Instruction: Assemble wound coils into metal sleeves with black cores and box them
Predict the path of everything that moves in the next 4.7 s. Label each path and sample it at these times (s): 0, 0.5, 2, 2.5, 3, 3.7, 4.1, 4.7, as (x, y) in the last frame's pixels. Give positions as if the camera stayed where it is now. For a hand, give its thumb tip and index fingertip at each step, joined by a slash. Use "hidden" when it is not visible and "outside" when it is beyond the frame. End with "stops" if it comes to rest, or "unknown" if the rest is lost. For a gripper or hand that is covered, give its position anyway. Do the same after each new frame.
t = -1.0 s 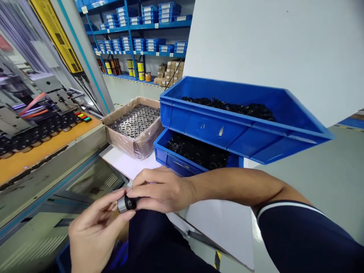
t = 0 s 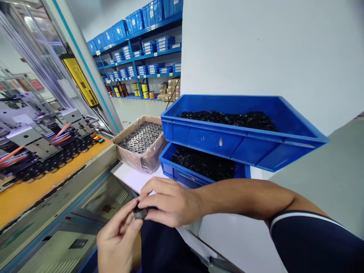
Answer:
silver metal sleeve: hidden hidden hidden hidden hidden (121, 199) (124, 221) (138, 212)
left hand: (141, 215)/(136, 202) (140, 212)/(135, 199) (146, 128)/(145, 124) unknown

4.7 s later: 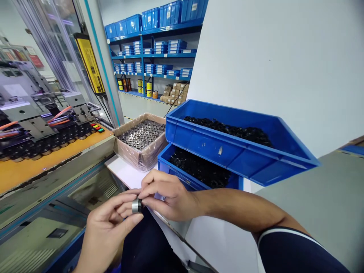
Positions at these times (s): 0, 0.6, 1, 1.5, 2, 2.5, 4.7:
silver metal sleeve: (135, 206) (131, 207) (132, 208) (132, 210) (132, 210) (132, 211) (115, 211)
black plastic ring insert: (140, 206) (138, 206) (138, 209) (138, 210) (139, 210) (138, 212) (120, 209)
left hand: (140, 214)/(136, 197) (139, 214)/(133, 195) (141, 216)/(136, 196) (141, 218)/(135, 199) (141, 218)/(136, 200) (141, 220)/(135, 199) (123, 214)/(120, 201)
right hand: (142, 201)/(139, 199) (139, 210)/(138, 201) (140, 213)/(138, 202) (140, 214)/(138, 204) (140, 214)/(138, 204) (140, 217)/(138, 205) unknown

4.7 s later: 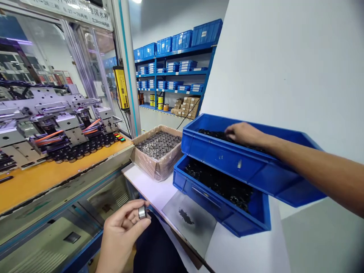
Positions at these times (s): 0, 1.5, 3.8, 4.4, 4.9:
silver metal sleeve: (142, 212) (165, 214) hidden hidden hidden
left hand: (150, 217)/(146, 204) (163, 216)/(157, 199) (141, 140)/(139, 136) unknown

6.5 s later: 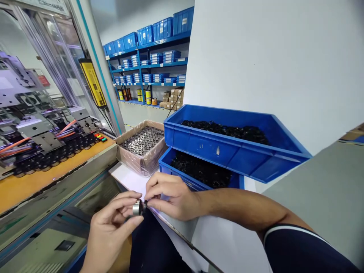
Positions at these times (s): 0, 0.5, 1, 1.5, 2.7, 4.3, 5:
silver metal sleeve: (136, 208) (140, 206) (138, 210) (137, 212) (141, 212) (122, 209) (141, 200)
black plastic ring insert: (144, 206) (145, 204) (144, 210) (144, 210) (146, 212) (128, 206) hidden
left hand: (140, 216)/(136, 205) (148, 214)/(142, 195) (147, 218)/(140, 200) (148, 218)/(140, 199) (150, 218)/(142, 203) (132, 212)/(126, 201) (149, 206)/(143, 190)
right hand: (146, 203)/(145, 202) (149, 206)/(143, 200) (146, 215)/(142, 204) (145, 215)/(143, 205) (148, 219)/(142, 204) (215, 111)/(199, 122) (148, 204)/(149, 204)

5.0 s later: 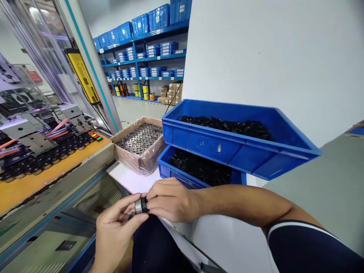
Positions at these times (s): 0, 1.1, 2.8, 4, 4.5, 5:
silver metal sleeve: (138, 206) (147, 217) hidden hidden hidden hidden
black plastic ring insert: (144, 205) (146, 212) hidden hidden hidden hidden
silver metal sleeve: hidden hidden hidden hidden (99, 196) (68, 272)
left hand: (147, 212)/(140, 195) (147, 219)/(147, 215) unknown
right hand: (145, 210)/(147, 209) (152, 217)/(147, 211) (183, 178)/(183, 179) unknown

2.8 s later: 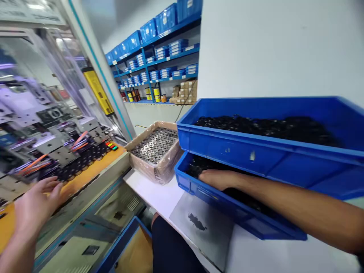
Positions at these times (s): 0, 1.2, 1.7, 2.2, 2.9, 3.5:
silver metal sleeve: hidden hidden (116, 215) outside outside outside

